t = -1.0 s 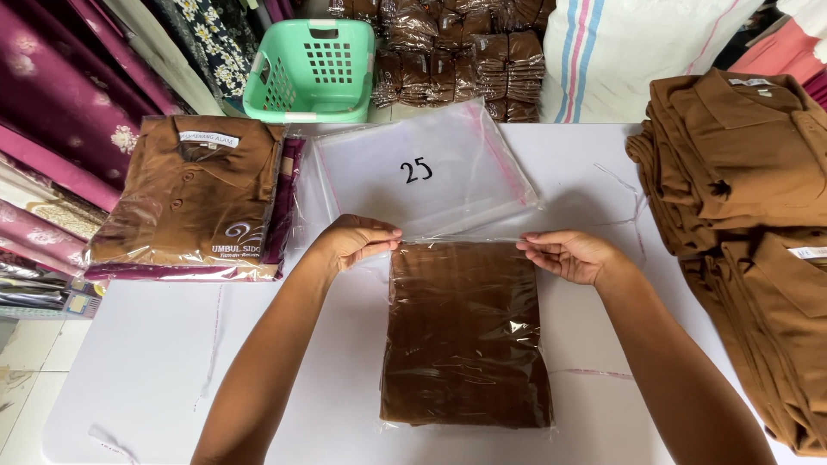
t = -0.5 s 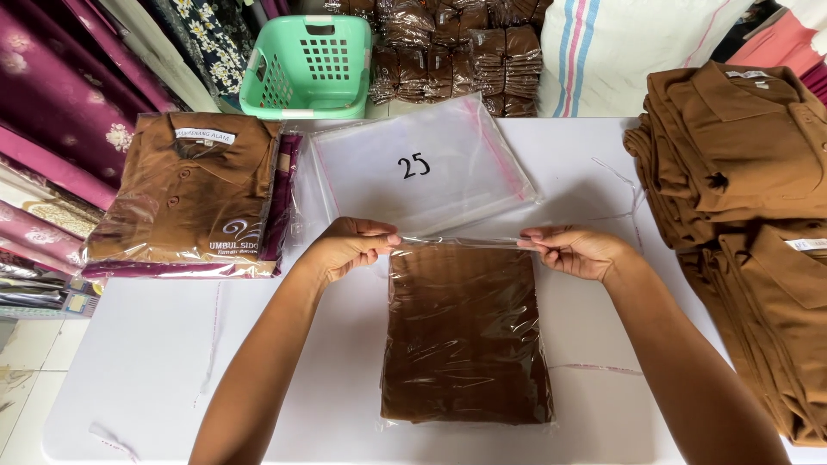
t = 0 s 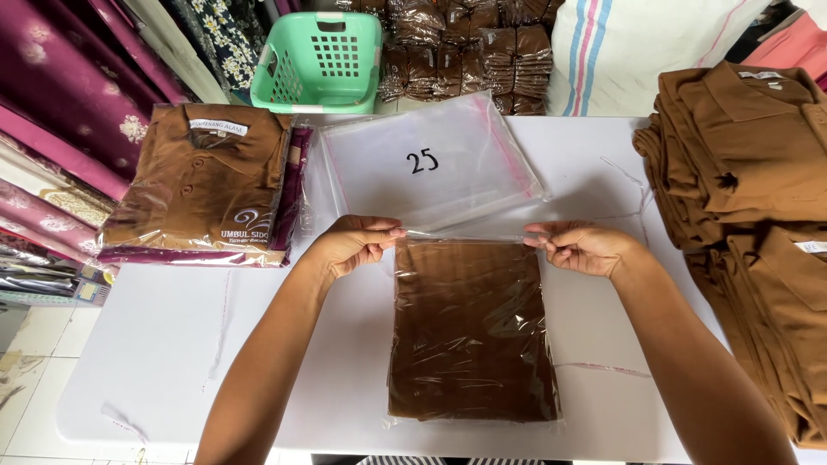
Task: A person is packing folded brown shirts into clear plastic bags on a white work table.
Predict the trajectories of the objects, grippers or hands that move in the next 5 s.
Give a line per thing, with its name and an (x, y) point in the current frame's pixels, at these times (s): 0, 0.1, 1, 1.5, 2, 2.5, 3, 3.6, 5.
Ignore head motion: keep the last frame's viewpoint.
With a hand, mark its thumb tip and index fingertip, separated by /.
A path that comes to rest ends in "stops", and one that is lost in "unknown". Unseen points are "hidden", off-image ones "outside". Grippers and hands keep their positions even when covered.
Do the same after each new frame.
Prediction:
left hand: (400, 234)/(401, 224) (401, 236)/(401, 225) (389, 300)/(382, 265) (341, 269)/(336, 253) (485, 322)/(466, 268) (470, 309)/(454, 262) (429, 321)/(412, 306) (394, 332)/(418, 318) (430, 326)/(395, 306)
right hand: (547, 246)/(530, 228) (547, 247)/(530, 228) (534, 271)/(549, 249) (549, 254)/(557, 238) (482, 303)/(468, 266) (491, 297)/(498, 252) (539, 302)/(551, 290) (565, 356)/(563, 352) (521, 308)/(560, 280)

